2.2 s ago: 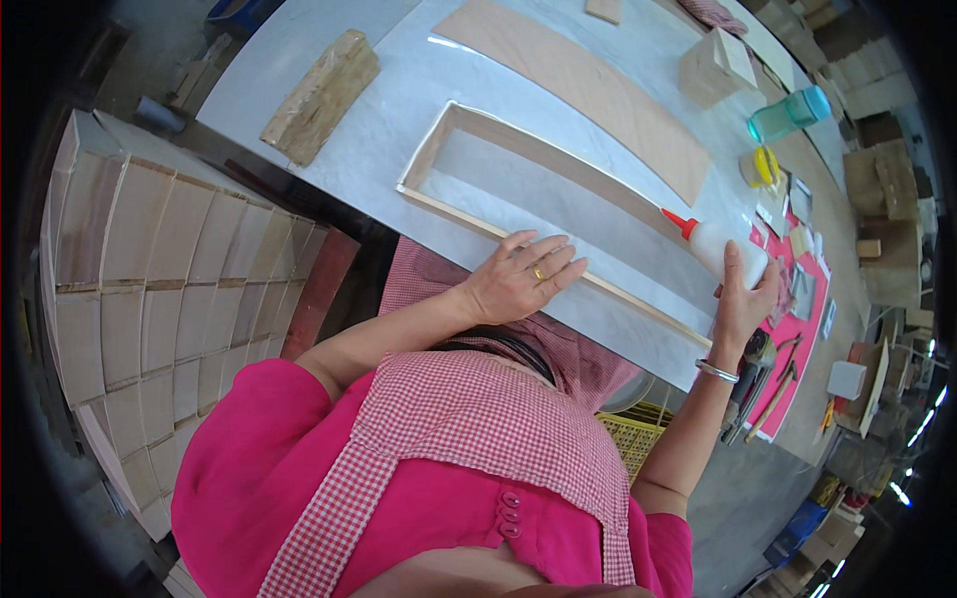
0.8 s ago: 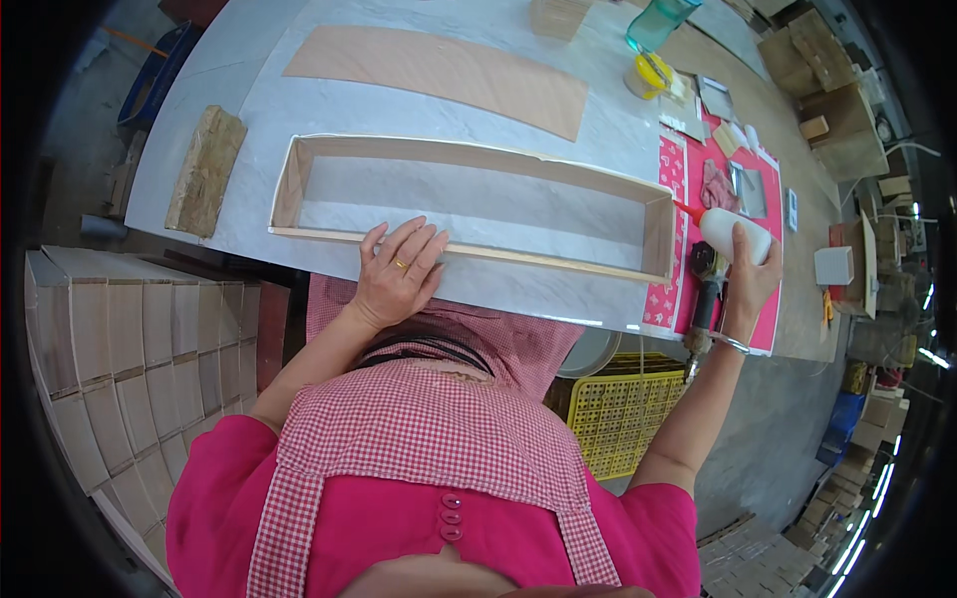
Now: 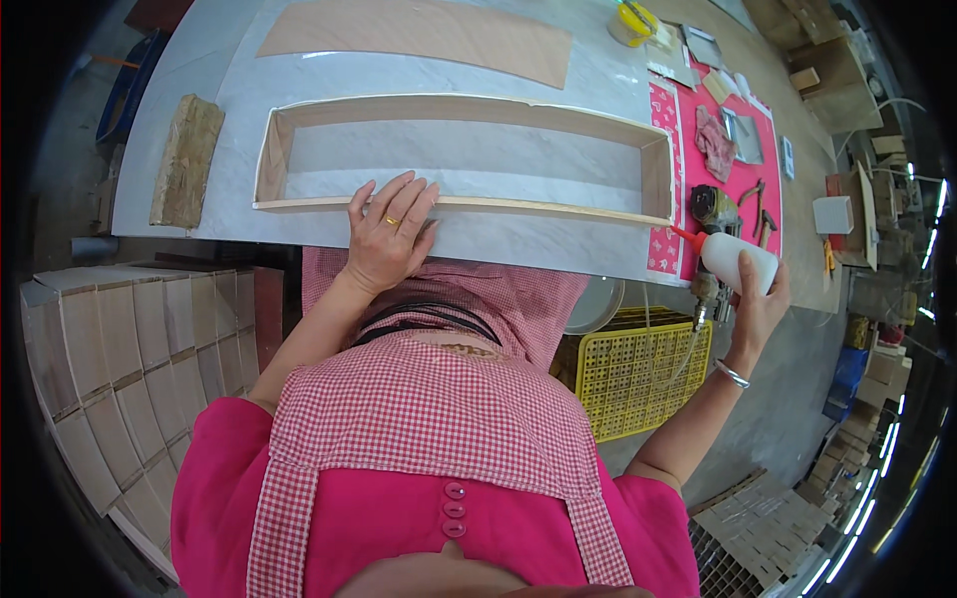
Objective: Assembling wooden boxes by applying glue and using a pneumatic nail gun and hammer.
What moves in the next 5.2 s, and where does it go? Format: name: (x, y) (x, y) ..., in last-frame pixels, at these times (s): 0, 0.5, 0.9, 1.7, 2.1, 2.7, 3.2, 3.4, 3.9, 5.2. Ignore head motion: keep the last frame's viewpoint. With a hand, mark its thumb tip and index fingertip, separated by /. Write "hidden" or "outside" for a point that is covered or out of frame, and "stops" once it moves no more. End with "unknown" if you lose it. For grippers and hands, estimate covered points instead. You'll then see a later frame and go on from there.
white glue bottle with red nozzle: (736, 262) (368, 183) (309, 176) (495, 198) (606, 230) (695, 258) (726, 270) (728, 273) (723, 182) (678, 116)
long wooden box frame: (467, 158) (456, 146) (465, 154) (465, 154) (465, 154) (465, 154) (465, 154) (465, 154) (465, 154) (496, 112)
left hand: (428, 224)/(434, 186) (440, 250)/(451, 217) (450, 254)/(462, 223) (450, 280)/(461, 263) (454, 283)/(465, 265) (455, 282)/(470, 265) (455, 279)/(470, 264) (457, 280)/(471, 263) (480, 270)/(497, 253) (484, 216)/(487, 197)
right hand: (747, 251)/(755, 257) (398, 168)/(429, 133) (314, 165)/(351, 132) (512, 182)/(546, 166) (626, 217)/(647, 208) (713, 250)/(722, 253) (739, 263)/(747, 270) (742, 266)/(748, 274) (724, 189)/(741, 197) (671, 244)/(673, 225)

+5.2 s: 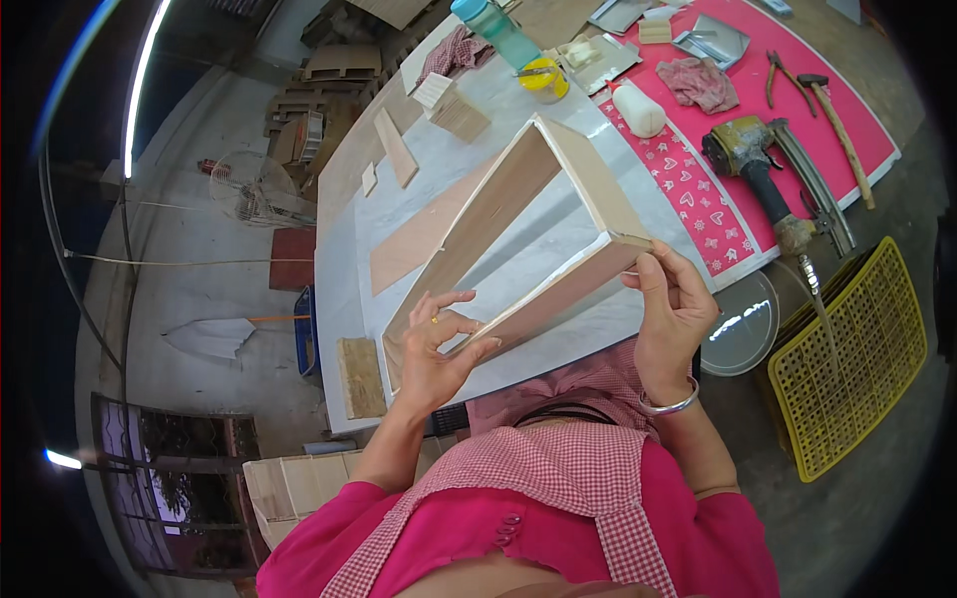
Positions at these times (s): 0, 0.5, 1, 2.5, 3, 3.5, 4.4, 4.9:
long wooden box frame: (516, 247) (523, 256) (542, 285) (546, 323) stops
thin plywood panel: (426, 232) (426, 232) (426, 232) (446, 219) (434, 207) (402, 288) (447, 315) (482, 308)
left hand: (491, 346)/(480, 335) (524, 328)/(511, 317) (556, 322)/(551, 314) (475, 227)/(453, 181) (451, 197)/(430, 176) (383, 248)/(347, 224) (411, 390)/(404, 380) (404, 396)/(400, 384)
right hand: (649, 258)/(648, 235) (672, 241)/(673, 241) (773, 106)/(784, 140) (864, 189)/(856, 195) (705, 155)/(703, 148) (586, 119)/(592, 120) (637, 135)/(655, 136) (645, 170)/(655, 159)

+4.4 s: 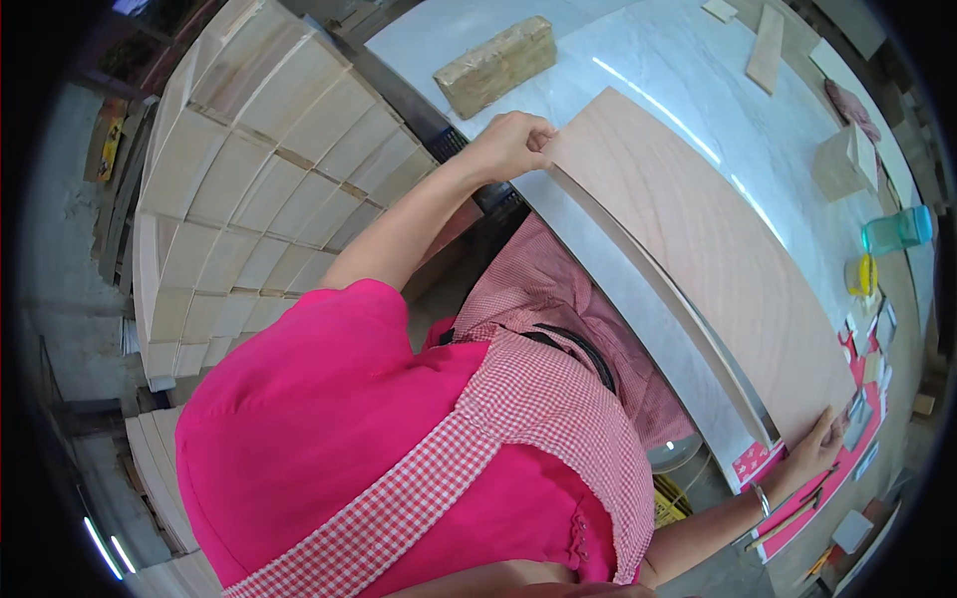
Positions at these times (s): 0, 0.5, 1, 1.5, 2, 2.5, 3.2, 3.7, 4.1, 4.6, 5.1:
thin plywood panel: (718, 254) (720, 283) (694, 270) (727, 293) (731, 297) (741, 304) (751, 318) (728, 294) (721, 287) (724, 289) (727, 293)
wooden-handled hammer: (790, 514) (790, 514) (790, 514) (790, 514) (790, 514) (790, 514) (795, 516) (816, 520) (766, 488) (785, 502) (764, 480)
left hand: (546, 162)/(550, 142) (529, 153)/(537, 136) (525, 150)/(533, 133) (521, 146)/(531, 130) (518, 144)/(529, 132) (721, 308)/(762, 273) (743, 405)/(784, 373) (747, 407)/(791, 373) stops
right hand: (832, 411)/(826, 414) (809, 410)/(812, 409) (798, 428)/(801, 425) (762, 450)/(770, 448) (762, 447)/(765, 450) (764, 446)/(764, 450) (778, 523)/(779, 533) (772, 538)/(765, 538) (722, 525)/(744, 518) (735, 524)/(758, 519) (723, 522)/(746, 515)

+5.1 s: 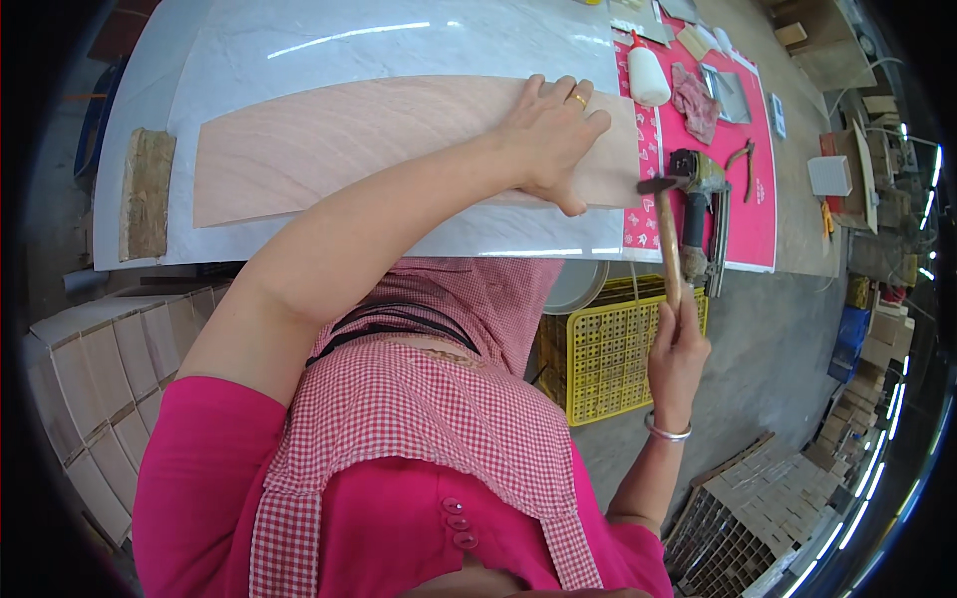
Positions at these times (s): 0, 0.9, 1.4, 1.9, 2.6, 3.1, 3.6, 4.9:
long wooden box frame: (501, 200) (501, 200) (501, 200) (505, 188) (482, 192) (472, 198) (287, 219) (287, 219)
thin plywood panel: (419, 142) (474, 136) (524, 136) (558, 140) (544, 138) (521, 134) (424, 131) (409, 139)
wooden-handled hammer: (667, 239) (782, 229) (752, 212) stops
left hand: (570, 196)/(588, 125) (558, 200)/(576, 130) (542, 202)/(565, 133) (535, 200)/(565, 133) (539, 201)/(563, 133) (545, 200)/(568, 131) (375, 184)/(340, 127) (573, 193)/(589, 97)
right hand: (669, 310)/(687, 283) (751, 264)/(758, 261) (710, 234)/(723, 224) (608, 218)/(631, 202) (615, 214)/(635, 199) (622, 214)/(634, 200) (637, 205)/(638, 194) (637, 209)/(641, 205)

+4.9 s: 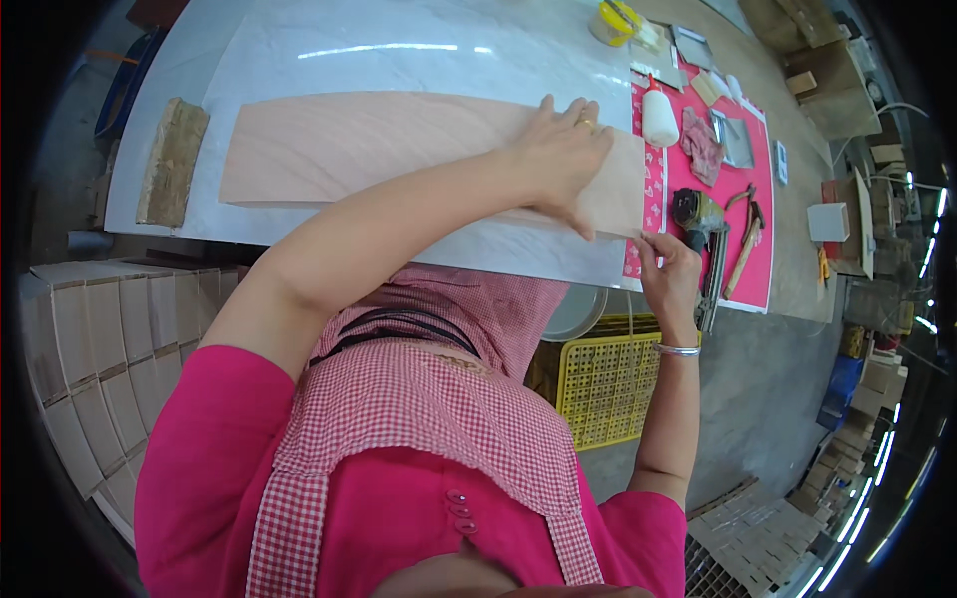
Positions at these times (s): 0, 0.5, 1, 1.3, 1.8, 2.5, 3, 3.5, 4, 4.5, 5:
thin plywood panel: (437, 154) (441, 156) (432, 152) (430, 153) (431, 153) (368, 155) (359, 154) (303, 163) (309, 157) (288, 161) (280, 144)
pneumatic nail gun: (700, 235) (698, 235) (726, 275) (707, 284) (702, 285) (617, 257) (589, 247) (546, 228) (458, 209) (421, 203) (299, 161)
left hand: (581, 220)/(604, 133) (580, 230)/(615, 150) (581, 228)/(617, 151) (581, 226)/(615, 151) (581, 226)/(615, 151) (283, 200)/(275, 122) (268, 206)/(274, 135) (247, 210)/(242, 137) (249, 199)/(261, 130) (244, 204)/(256, 127) (256, 197)/(265, 139)
right hand: (639, 240)/(643, 237) (692, 254)/(717, 237) (713, 282)/(721, 293) (691, 298)/(700, 320) (686, 297)/(695, 317) (595, 280)/(618, 268) (563, 267)/(585, 271) (513, 259)/(542, 245) (423, 253)/(456, 235) (382, 248)/(423, 233) (274, 212)/(307, 195)

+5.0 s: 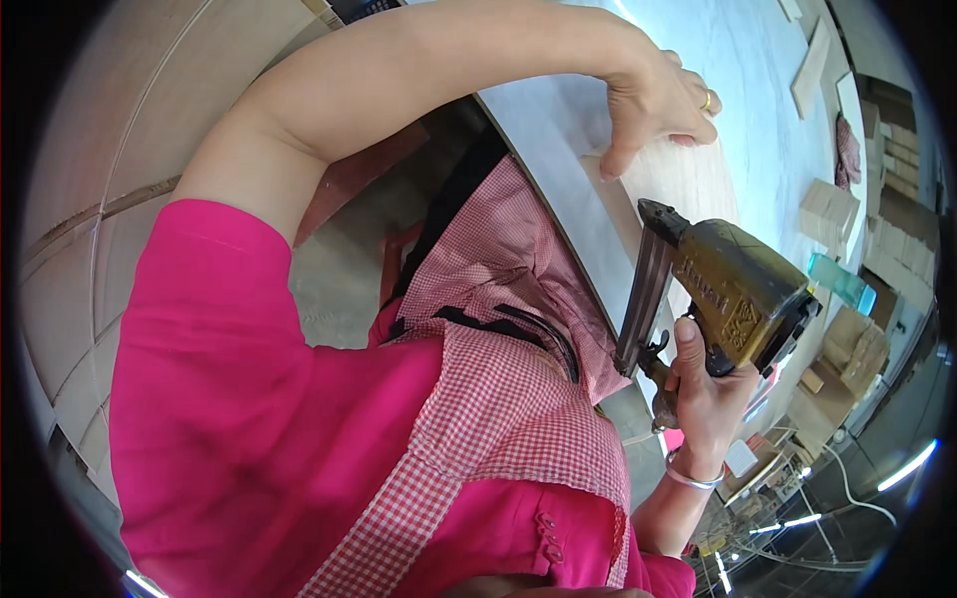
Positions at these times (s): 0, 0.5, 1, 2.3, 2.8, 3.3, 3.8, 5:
long wooden box frame: (625, 227) (625, 227) (625, 227) (704, 200) (633, 192) (619, 214) (619, 223) (617, 225)
thin plywood panel: (691, 194) (692, 187) (692, 184) (747, 234) (687, 219) (675, 238) (675, 245) (673, 248)
pneumatic nail gun: (721, 299) (720, 286) (726, 283) (704, 455) (681, 443) (691, 444) (695, 446) (684, 449)
left hand: (600, 161)/(667, 134) (603, 165)/(672, 142) (604, 168)/(668, 141) (741, 135)/(731, 125) outside outside stops
right hand: (684, 320)/(692, 317) (676, 316)/(689, 311) (681, 313)/(695, 306) (682, 459)/(710, 452) (657, 457)/(672, 451) (670, 455)/(684, 452) (673, 458)/(695, 452) (659, 459)/(683, 451)

